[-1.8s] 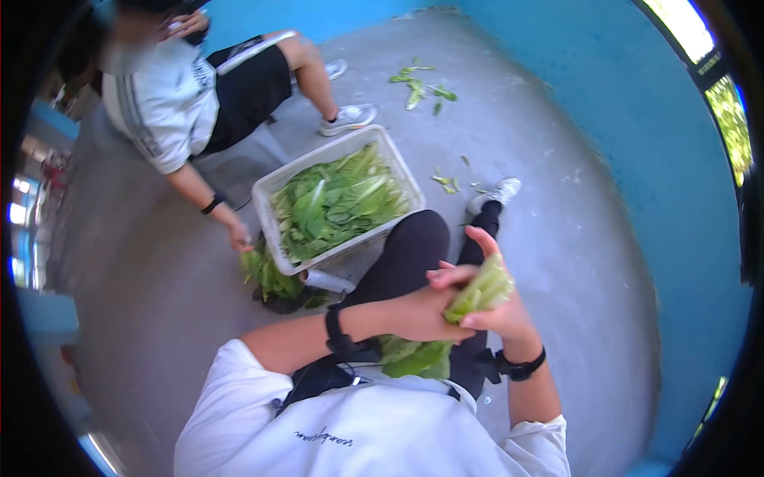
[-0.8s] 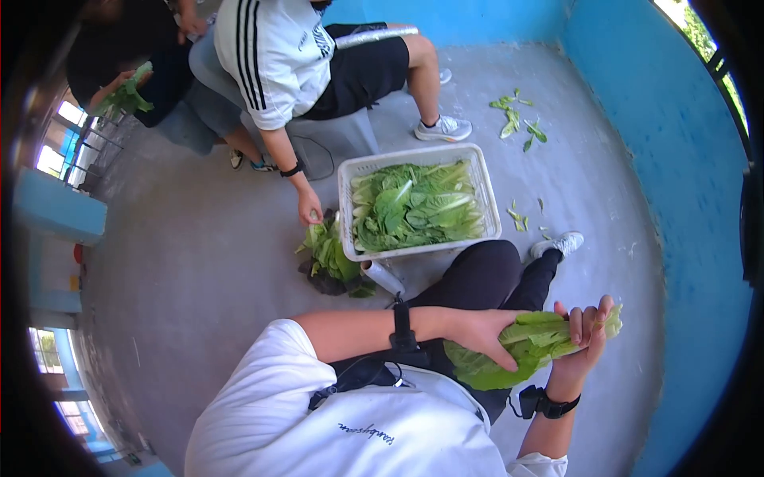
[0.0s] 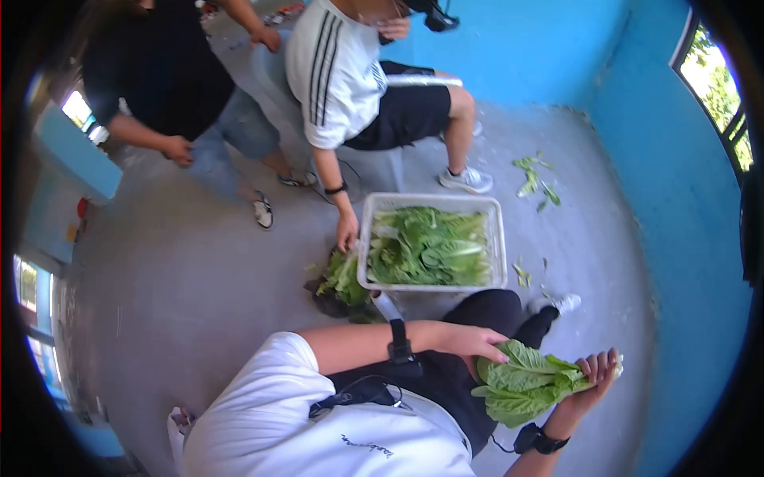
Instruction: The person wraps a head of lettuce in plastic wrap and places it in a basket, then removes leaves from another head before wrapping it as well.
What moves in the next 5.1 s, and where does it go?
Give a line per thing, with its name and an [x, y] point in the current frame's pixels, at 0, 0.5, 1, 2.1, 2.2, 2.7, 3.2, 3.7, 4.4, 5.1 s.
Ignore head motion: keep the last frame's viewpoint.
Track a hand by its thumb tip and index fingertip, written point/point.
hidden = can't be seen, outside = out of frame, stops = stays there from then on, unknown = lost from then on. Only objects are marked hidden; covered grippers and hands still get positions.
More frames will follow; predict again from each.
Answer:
unwrapped romaine lettuce head: [537, 380] [541, 378] [543, 364] [542, 376] [542, 378] [543, 379] [541, 378] [539, 377] [535, 367] [545, 379]
plastic-wrapped lettuce head: hidden hidden [394, 231] [466, 273] [468, 276] [467, 278] [444, 257] [363, 262] [377, 260] [375, 251]
left hand: [505, 361]/[517, 356] [467, 282]/[472, 289] [394, 253]/[401, 256] [466, 271]/[472, 257] [471, 268]/[476, 258] [481, 270]/[481, 257] [459, 256]/[457, 259] [376, 253]/[370, 253] [389, 266]/[376, 256] [386, 306]/[370, 305]
right hand: [614, 365]/[613, 364] [611, 358]/[609, 361] [607, 342]/[607, 343] [606, 359]/[607, 358] [607, 361]/[608, 360] [608, 361]/[608, 361] [607, 361]/[608, 359] [602, 357]/[604, 357] [595, 338]/[598, 338] [591, 358]/[599, 358]

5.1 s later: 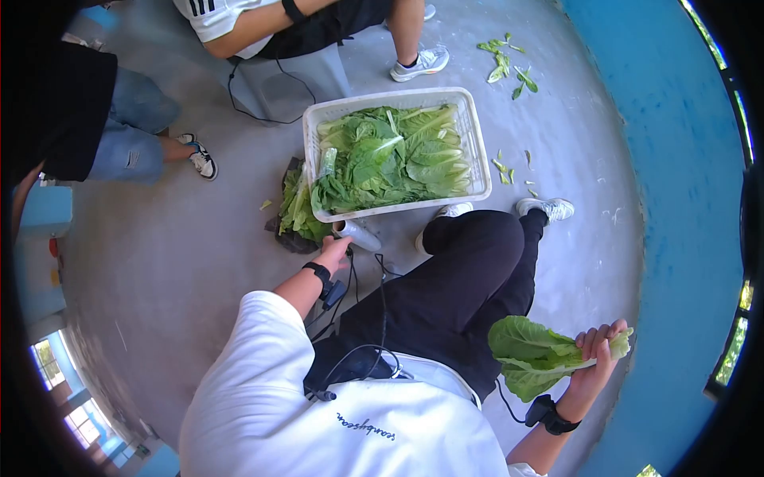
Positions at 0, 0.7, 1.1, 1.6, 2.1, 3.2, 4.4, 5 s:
unwrapped romaine lettuce head: [549, 355] [545, 340] [544, 342] [545, 367] [546, 410] [564, 381] [550, 374] [548, 381]
roll of plastic wrap: [357, 235] [365, 230] [368, 229] [383, 222] [498, 337] [531, 342] [558, 339] [561, 342]
left hand: [352, 239]/[335, 239] [363, 229]/[350, 218] [365, 228]/[358, 223] [357, 209]/[359, 194] [548, 290]/[541, 258] [548, 279]/[555, 297] [335, 178]/[323, 163] [309, 163]/[321, 160]
right hand: [604, 340]/[612, 335] [600, 321]/[606, 317] [598, 326]/[606, 321] [570, 361]/[581, 355] [540, 398]/[558, 391] [577, 358]/[593, 351] [576, 343]/[599, 326] [578, 354]/[598, 332]

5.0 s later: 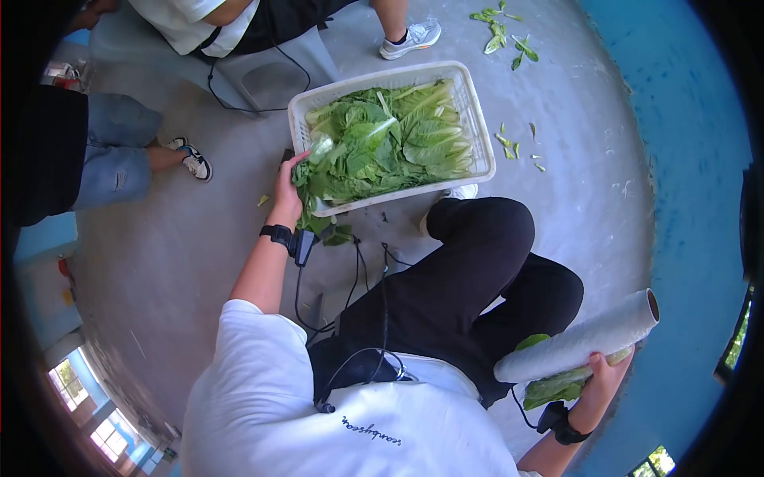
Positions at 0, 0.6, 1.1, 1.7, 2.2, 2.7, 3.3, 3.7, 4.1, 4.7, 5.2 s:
unwrapped romaine lettuce head: [563, 382] [568, 390] [571, 392] [573, 391] [570, 388] [570, 382] [570, 376] [569, 373] [568, 365] [558, 380] [563, 379]
plastic-wrapped lettuce head: [313, 171] [396, 187] [481, 280] [478, 328] [483, 305] [461, 288] [335, 163] [324, 168] stops
roll of plastic wrap: [578, 339] [585, 348] [588, 350] [595, 348] [585, 346] [583, 340] [582, 337] [579, 331] [569, 318] [541, 331] [528, 326]
left hand: [296, 157]/[309, 152] [376, 191]/[406, 154] [470, 309]/[511, 222] [482, 362]/[505, 385] [494, 315]/[513, 267] [452, 274]/[490, 307] [339, 156]/[333, 152] [335, 170]/[314, 153] [510, 270]/[523, 201] [542, 347]/[548, 294] [536, 334]/[546, 297]
right hand: [596, 355]/[616, 326] [597, 367]/[620, 340] [595, 368]/[619, 342] [594, 368]/[618, 341] [594, 364]/[618, 337] [595, 359]/[617, 329] [596, 351]/[622, 325] [596, 346]/[620, 319] [574, 331]/[592, 298] [555, 355]/[572, 329] [578, 345]/[592, 339]

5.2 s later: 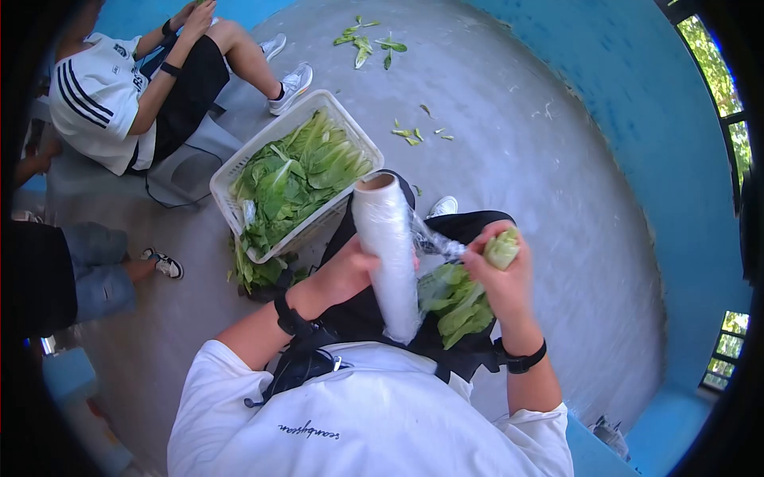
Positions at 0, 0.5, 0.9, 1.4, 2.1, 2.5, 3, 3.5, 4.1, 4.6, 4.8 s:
unwrapped romaine lettuce head: [473, 296] [510, 301] [538, 318] [533, 319] [499, 263] [499, 265] [509, 266] [505, 275] [493, 274] stops
roll of plastic wrap: [389, 256] [366, 247] [361, 248] [365, 250] [364, 254] [362, 254] [269, 200] [294, 246] [308, 239] stops
sheet of clear plastic wrap: [436, 256] [452, 277] [454, 278] [438, 274] [416, 278] [414, 281] [422, 283] stops
left hand: [383, 256]/[409, 226] [337, 204]/[402, 207] [357, 228]/[396, 217] [383, 228]/[388, 208] [383, 237]/[378, 213] [379, 233]/[375, 214] [252, 173]/[242, 163] [300, 243]/[295, 237] [313, 248]/[304, 243] stops
right hand: [467, 253]/[482, 240] [544, 297]/[573, 277] [575, 295]/[590, 282] [538, 294]/[544, 285] [455, 255]/[458, 241] [461, 258]/[462, 250] [475, 261]/[480, 252] [480, 261]/[486, 255] [477, 258]/[482, 252] stops

